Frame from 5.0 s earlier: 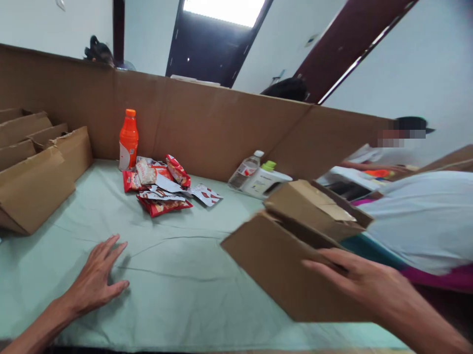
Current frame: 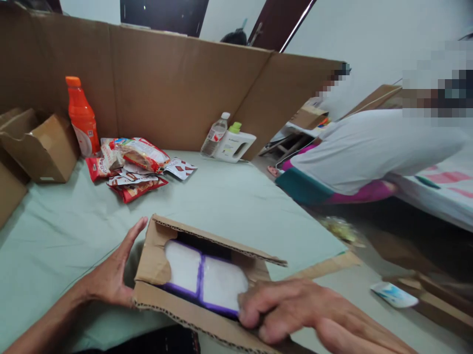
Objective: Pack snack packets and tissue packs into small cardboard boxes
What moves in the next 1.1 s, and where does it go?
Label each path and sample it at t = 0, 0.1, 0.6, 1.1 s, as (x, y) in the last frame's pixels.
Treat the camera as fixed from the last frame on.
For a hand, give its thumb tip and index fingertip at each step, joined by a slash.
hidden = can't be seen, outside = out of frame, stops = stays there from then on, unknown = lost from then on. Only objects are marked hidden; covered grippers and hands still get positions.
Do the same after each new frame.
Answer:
taped cardboard box: (203, 285) (201, 285) (190, 262) (192, 254)
purple tissue pack: (183, 267) (181, 261) (184, 258) (186, 252)
purple tissue pack: (224, 286) (221, 283) (215, 266) (213, 261)
left hand: (146, 304)/(141, 218) (151, 301)/(146, 217) (155, 304)/(146, 224) (155, 299)/(149, 224)
right hand: (306, 334)/(260, 339) (272, 318)/(239, 328) unknown

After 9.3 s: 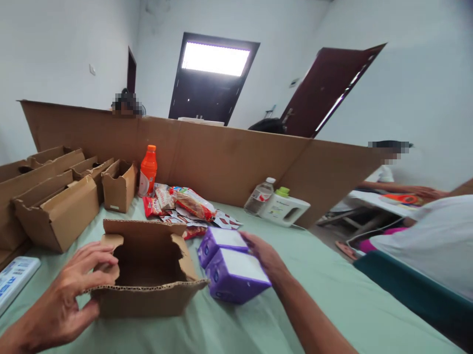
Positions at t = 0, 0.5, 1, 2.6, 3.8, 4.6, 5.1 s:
taped cardboard box: (148, 270) (150, 271) (149, 275) (152, 276) (151, 273) (141, 290) (244, 304)
clear and red rice cracker packet: (192, 204) (186, 199) (206, 151) (149, 264) hidden hidden hidden
left hand: (91, 290)/(116, 289) (109, 304)/(123, 305) (96, 303)/(112, 309) unknown

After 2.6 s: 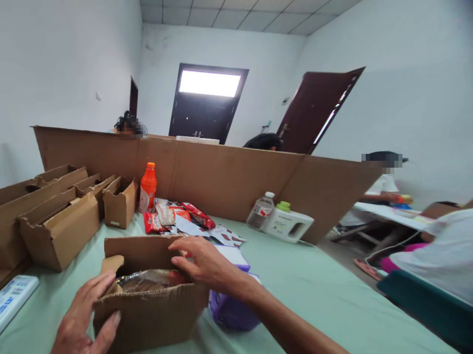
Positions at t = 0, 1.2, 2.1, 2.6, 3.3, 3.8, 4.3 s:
taped cardboard box: (152, 295) (150, 291) (140, 310) (248, 329) outside (342, 255) (341, 252)
right hand: (174, 258)/(166, 253) (178, 332)/(158, 274) outside/(150, 330) unknown

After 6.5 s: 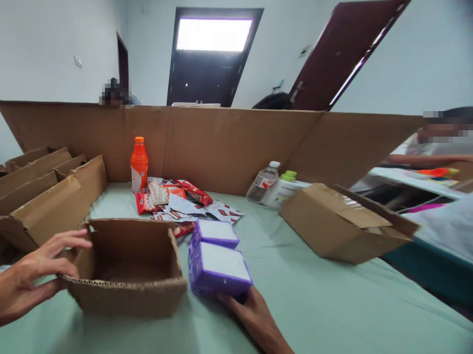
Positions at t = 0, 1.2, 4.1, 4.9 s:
small open cardboard box: (127, 267) (141, 272) (153, 267) (153, 270)
purple tissue pack: (220, 269) (214, 262) (203, 257) (203, 257)
red snack packet: (183, 230) hidden (170, 180) (152, 244)
left hand: (66, 269)/(66, 237) (93, 298)/(75, 248) (116, 295)/(104, 235) (116, 297)/(105, 239)
right hand: (218, 288)/(219, 269) (209, 283)/(207, 260) (189, 202)/(189, 203) (181, 226)/(174, 237)

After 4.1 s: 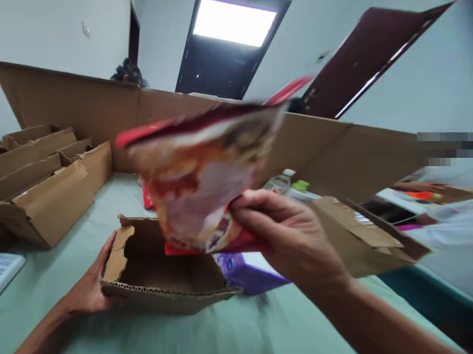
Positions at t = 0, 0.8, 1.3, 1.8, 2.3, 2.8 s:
small open cardboard box: (166, 267) (166, 271) (164, 260) (159, 264) (163, 269) (171, 277)
red snack packet: (207, 177) (177, 248) (154, 250) (148, 259) (146, 249) (149, 241)
right hand: (237, 207)/(228, 207) (214, 231)/(205, 243) (183, 241)/(176, 246) (172, 258)/(159, 252) (168, 242)/(168, 242) (169, 233)/(170, 232)

